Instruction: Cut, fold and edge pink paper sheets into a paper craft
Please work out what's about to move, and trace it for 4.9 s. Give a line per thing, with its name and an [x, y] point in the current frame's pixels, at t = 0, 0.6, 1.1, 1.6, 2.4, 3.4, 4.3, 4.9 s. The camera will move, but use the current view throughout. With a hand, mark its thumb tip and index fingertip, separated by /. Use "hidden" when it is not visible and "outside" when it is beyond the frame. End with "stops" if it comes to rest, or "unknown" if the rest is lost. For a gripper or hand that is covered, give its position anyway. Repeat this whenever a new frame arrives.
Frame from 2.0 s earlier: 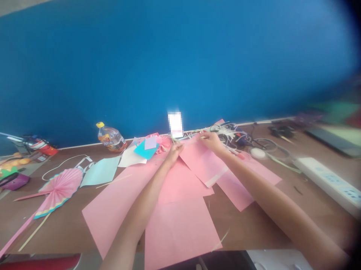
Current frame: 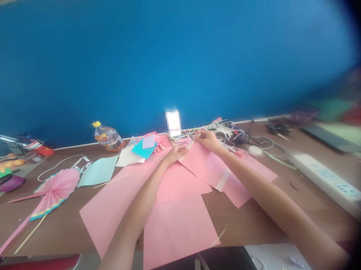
pink paper sheet with taped edges: [204, 165] [203, 169] [203, 171] [202, 171] [200, 174] [200, 174] [200, 173] [199, 171]
thin pale paper strip: [188, 147] [184, 156] [183, 159] [180, 160] [178, 161] stops
right hand: [195, 138]/[197, 139] [189, 144]/[192, 143] [190, 143]/[189, 138] [191, 145]/[189, 139] [192, 146]/[189, 138] [199, 146]/[200, 145] [201, 144]/[202, 138] [202, 148]/[201, 142]

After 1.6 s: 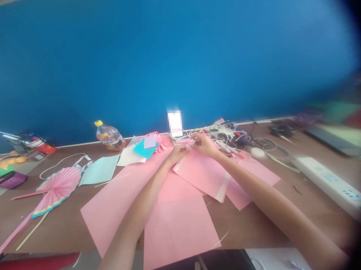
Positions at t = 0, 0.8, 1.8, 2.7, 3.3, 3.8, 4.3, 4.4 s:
pink paper sheet with taped edges: [203, 173] [201, 175] [201, 175] [201, 175] [200, 172] [201, 169] [201, 165] [200, 165]
left hand: [190, 150]/[188, 155] [191, 151]/[188, 154] [191, 150]/[185, 154] [190, 149]/[187, 154] [190, 149]/[185, 154] [189, 147]/[184, 152] [185, 145]/[183, 150] [184, 144]/[182, 150]
right hand: [192, 146]/[190, 140] [194, 147]/[190, 139] [200, 147]/[201, 146] [203, 145]/[203, 139] [203, 149]/[203, 143] [208, 145]/[204, 138] [206, 146]/[200, 144] [206, 147]/[200, 146]

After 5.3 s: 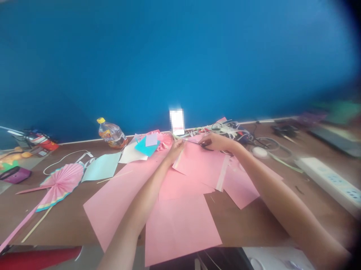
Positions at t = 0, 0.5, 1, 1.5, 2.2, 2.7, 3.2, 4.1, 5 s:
pink paper sheet with taped edges: [201, 165] [202, 167] [203, 167] [207, 169] [211, 162] [210, 158] [202, 143] [201, 177] [205, 173]
thin pale paper strip: [179, 157] [179, 158] [180, 158] [186, 153] [194, 146] [189, 148] [181, 141] [196, 200] [205, 193]
left hand: [186, 142]/[185, 147] [190, 146]/[191, 147] [191, 147]/[190, 150] [192, 148]/[193, 150] [193, 153]/[196, 148] [192, 149]/[191, 150] [182, 140]/[181, 136] [192, 150]/[192, 151] [192, 148]/[193, 147]
right hand: [205, 147]/[200, 147] [208, 144]/[206, 139] [209, 143]/[208, 142] [199, 142]/[200, 145] [204, 137]/[204, 138] [201, 139]/[199, 135] [215, 132]/[221, 119] [197, 150]/[197, 151] [193, 145]/[192, 147]

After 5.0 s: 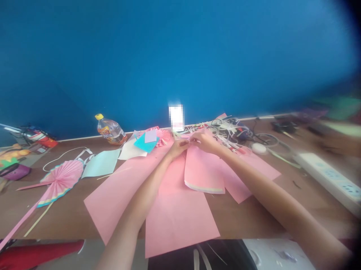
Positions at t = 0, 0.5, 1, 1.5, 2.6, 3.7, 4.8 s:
pink paper sheet with taped edges: [204, 170] [204, 171] [205, 171] [206, 172] [200, 174] [200, 171] [196, 181]
thin pale paper strip: [204, 189] [205, 191] [206, 191] [206, 192] [197, 193] [196, 191] [185, 201]
left hand: [191, 145]/[192, 144] [191, 146]/[192, 145] [190, 144]/[192, 146] [190, 145]/[193, 144] [191, 145]/[193, 146] [189, 143]/[190, 144] [193, 152]/[193, 152]
right hand: [192, 142]/[191, 143] [192, 142]/[192, 145] [193, 143]/[191, 144] [192, 143]/[192, 144] [193, 143]/[192, 146] [203, 135]/[203, 138] [210, 133]/[210, 134]

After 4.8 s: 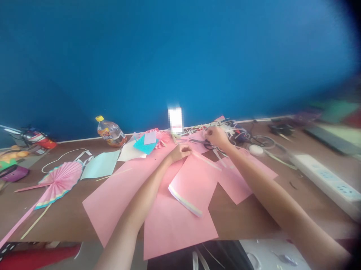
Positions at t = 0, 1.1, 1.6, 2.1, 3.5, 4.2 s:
pink paper sheet with taped edges: [195, 182] [200, 166] [199, 161] [199, 164] stops
thin pale paper strip: [184, 202] [200, 189] [200, 180] [200, 184] [200, 186] [197, 186]
thin lavender paper strip: hidden [193, 123] [186, 137] stops
left hand: [192, 153]/[192, 153] [186, 144]/[186, 146] [183, 140]/[185, 140] [185, 142]/[186, 142] stops
right hand: [209, 134]/[209, 135] [195, 125]/[195, 126] [191, 138]/[193, 141] [190, 140]/[194, 143] stops

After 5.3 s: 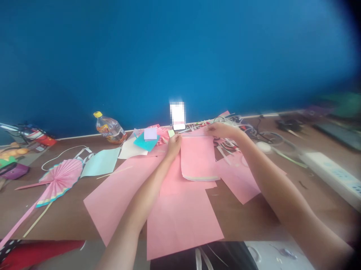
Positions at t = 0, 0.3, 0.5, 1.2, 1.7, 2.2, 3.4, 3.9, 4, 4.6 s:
pink paper sheet with taped edges: [199, 157] [199, 157] [199, 157] [200, 155] [205, 158] [205, 155] [209, 161] [206, 160] [208, 161] [203, 158]
thin pale paper strip: [200, 178] [200, 179] [201, 178] [204, 176] [215, 179] [215, 176] [231, 178] [228, 176] [230, 176] [225, 173]
thin lavender paper strip: [194, 134] [194, 133] [194, 132] [193, 132] [194, 135] [194, 134] [187, 149] [185, 149] [187, 149] [183, 148]
left hand: [182, 135]/[184, 139] [181, 135]/[183, 139] [181, 135]/[182, 140] [179, 135]/[183, 137] [187, 137]/[191, 135] [186, 136]/[189, 135] [193, 143]/[195, 144] [193, 143]/[193, 145] [193, 142]/[193, 146] [190, 139]/[186, 145]
right hand: [206, 134]/[214, 135] [208, 132]/[212, 135] [207, 131]/[211, 134] [205, 128]/[208, 130] [205, 130]/[206, 132] [203, 129]/[205, 131] [196, 135]/[198, 136] [194, 138]/[194, 133] [194, 138]/[193, 132] [193, 136]/[191, 137]

